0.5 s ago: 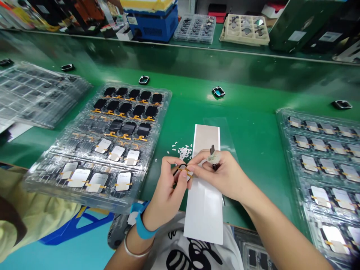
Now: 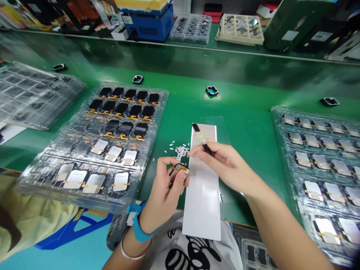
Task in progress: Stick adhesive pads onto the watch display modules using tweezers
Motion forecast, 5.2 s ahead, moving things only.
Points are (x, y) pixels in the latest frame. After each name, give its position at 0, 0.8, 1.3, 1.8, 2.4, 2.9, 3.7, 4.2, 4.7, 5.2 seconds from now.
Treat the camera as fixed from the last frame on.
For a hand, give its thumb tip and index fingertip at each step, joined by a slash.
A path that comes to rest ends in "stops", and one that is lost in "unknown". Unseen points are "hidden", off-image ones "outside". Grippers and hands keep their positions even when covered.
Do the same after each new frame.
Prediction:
black tweezers with taped grip: (203, 142) (230, 169) (232, 170) (258, 178) (253, 185) (252, 185) (272, 198) (265, 196) (267, 195) (302, 227)
watch display module with orange flex cable: (179, 172) (202, 203) (203, 202) (192, 179) (198, 174) (198, 174) (213, 204) (211, 198) (210, 192) (209, 186)
left hand: (181, 171)/(179, 168) (197, 205)/(206, 195) (196, 204)/(208, 197) (197, 179)/(198, 175) (194, 170)/(200, 170) (194, 170)/(199, 172) (212, 207)/(217, 205) (209, 217)/(214, 223) (211, 212)/(218, 214) (218, 188)/(227, 187)
right hand: (196, 153)/(189, 158) (210, 168)/(215, 169) (210, 168)/(210, 171) (241, 171)/(245, 175) (229, 175)/(235, 180) (228, 177)/(235, 179) (241, 199)/(247, 194) (237, 195)/(242, 192) (243, 193)/(250, 194) (256, 203)/(283, 217)

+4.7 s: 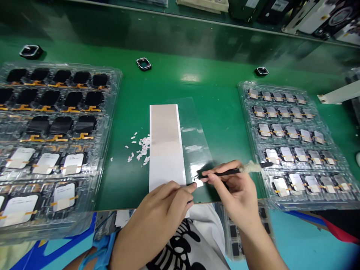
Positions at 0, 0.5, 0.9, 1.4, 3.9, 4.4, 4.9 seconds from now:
black tweezers with taped grip: (233, 171) (255, 207) (234, 199) (230, 195) hidden (150, 203) (151, 190)
watch display module with orange flex cable: (175, 181) (174, 175) (175, 168) (176, 166) hidden outside outside
watch display module with orange flex cable: (39, 125) (39, 125) (39, 125) (39, 125) outside (125, 175) (134, 170)
left hand: (183, 200)/(190, 200) (185, 176)/(194, 172) (175, 169)/(187, 145) (177, 170)/(183, 141) outside/(3, 94) (134, 171)/(140, 170) (139, 165)/(147, 161)
right hand: (212, 174)/(218, 173) (214, 188)/(237, 202) (196, 180)/(211, 190) (196, 176)/(209, 184) unknown

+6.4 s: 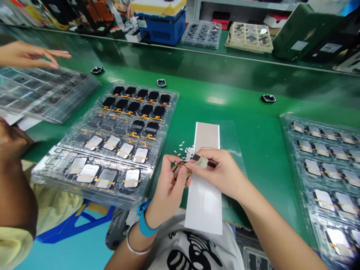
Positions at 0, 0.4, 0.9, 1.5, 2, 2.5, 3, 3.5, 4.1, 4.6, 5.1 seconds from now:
black tweezers with taped grip: (205, 161) (268, 164) (259, 166) (260, 166) (279, 196) (274, 196) (273, 193) (272, 193) (289, 196) (279, 206) (281, 204)
watch display module with orange flex cable: (180, 167) (201, 181) (212, 186) (211, 183) (209, 176) (209, 177) (210, 177) (209, 176) (214, 185) (219, 199) (217, 198)
left hand: (186, 164)/(182, 165) (203, 181)/(208, 177) (214, 189)/(219, 186) (213, 186)/(215, 187) (205, 168)/(208, 166) (207, 172)/(210, 170) (207, 172)/(209, 170) (206, 171)/(209, 171) (217, 186)/(218, 186) (221, 205)/(227, 204) (223, 202)/(225, 202)
right hand: (188, 163)/(191, 170) (246, 159)/(235, 165) (233, 161)/(236, 164) (239, 161)/(241, 164) (249, 184)/(257, 189) (243, 182)/(253, 189) (242, 181)/(251, 186) (243, 182)/(252, 186) (253, 194)/(261, 192) (246, 205)/(252, 201) (249, 201)/(255, 199)

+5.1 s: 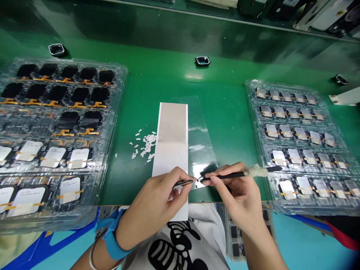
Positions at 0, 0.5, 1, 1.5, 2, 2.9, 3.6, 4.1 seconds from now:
black tweezers with taped grip: (241, 174) (249, 197) (230, 194) (229, 193) (232, 191) (234, 185) (231, 191) (232, 190)
watch display module with orange flex cable: (183, 183) (176, 169) (173, 162) (174, 160) stops
left hand: (188, 186)/(191, 185) (180, 170)/(193, 152) (175, 168)/(182, 136) (174, 165)/(182, 136) stops
right hand: (214, 178)/(218, 175) (210, 182)/(226, 190) (195, 174)/(209, 182) (194, 174)/(208, 178) (196, 172)/(210, 178) (195, 172)/(209, 175) (193, 174)/(208, 178) (193, 174)/(208, 177)

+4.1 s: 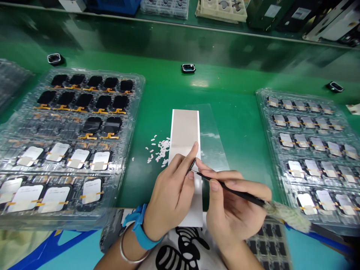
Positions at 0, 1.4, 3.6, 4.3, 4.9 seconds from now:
black tweezers with taped grip: (256, 200) (257, 200) hidden (258, 176) (209, 179)
watch display module with orange flex cable: (191, 165) (192, 166) hidden outside outside
watch display module with orange flex cable: (92, 125) (92, 125) (92, 125) (96, 134) (165, 163)

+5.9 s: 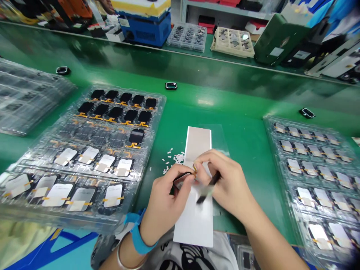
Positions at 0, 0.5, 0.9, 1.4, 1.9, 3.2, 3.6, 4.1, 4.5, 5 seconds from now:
black tweezers with taped grip: (208, 188) (184, 150) (213, 154) (217, 157) (216, 162) (214, 160) (214, 159) (213, 162) (213, 162) (254, 162)
watch display module with orange flex cable: (182, 178) (194, 185) (180, 175) (178, 175) (178, 174) (176, 175) (175, 175) (176, 175) (176, 176) (194, 190)
left hand: (191, 178)/(194, 180) (198, 188)/(201, 194) (181, 175)/(179, 175) (186, 175)/(184, 175) (183, 174)/(184, 174) (188, 176)/(184, 174) (189, 176)/(185, 173) (186, 176)/(185, 173) (184, 176)/(183, 175) (201, 195)/(207, 192)
right hand: (197, 165)/(194, 169) (182, 157)/(188, 164) (185, 171)/(190, 177) (188, 173)/(190, 181) (189, 172)/(188, 178) (190, 171)/(190, 181) (190, 171)/(189, 180) (190, 171)/(188, 179) (188, 173)/(188, 180) (238, 159)/(224, 170)

